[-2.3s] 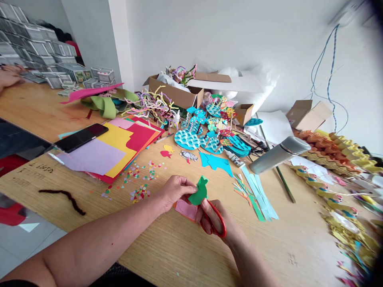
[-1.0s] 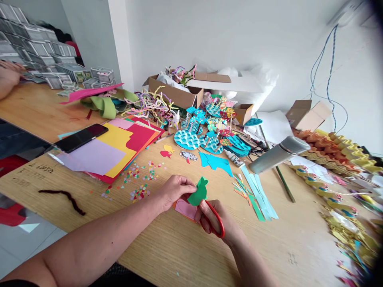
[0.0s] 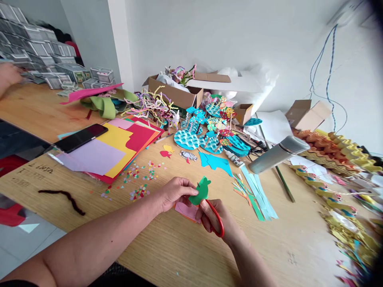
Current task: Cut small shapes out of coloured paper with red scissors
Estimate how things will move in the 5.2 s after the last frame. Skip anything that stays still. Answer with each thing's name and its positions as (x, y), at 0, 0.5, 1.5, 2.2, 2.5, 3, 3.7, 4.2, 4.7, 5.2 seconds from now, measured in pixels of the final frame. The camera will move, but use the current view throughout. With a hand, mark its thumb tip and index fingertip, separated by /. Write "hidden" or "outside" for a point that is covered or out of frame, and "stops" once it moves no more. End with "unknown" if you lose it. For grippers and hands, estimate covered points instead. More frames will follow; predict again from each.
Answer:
green paper piece: (200, 191) (199, 192) (191, 184) (189, 182) (189, 183) (189, 183) (190, 185) stops
left hand: (201, 193)/(197, 192) (199, 192)/(194, 190) (196, 181)/(193, 182) (197, 185)/(194, 180) (196, 185)/(193, 181) (196, 185)/(192, 181) (197, 189)/(194, 183) stops

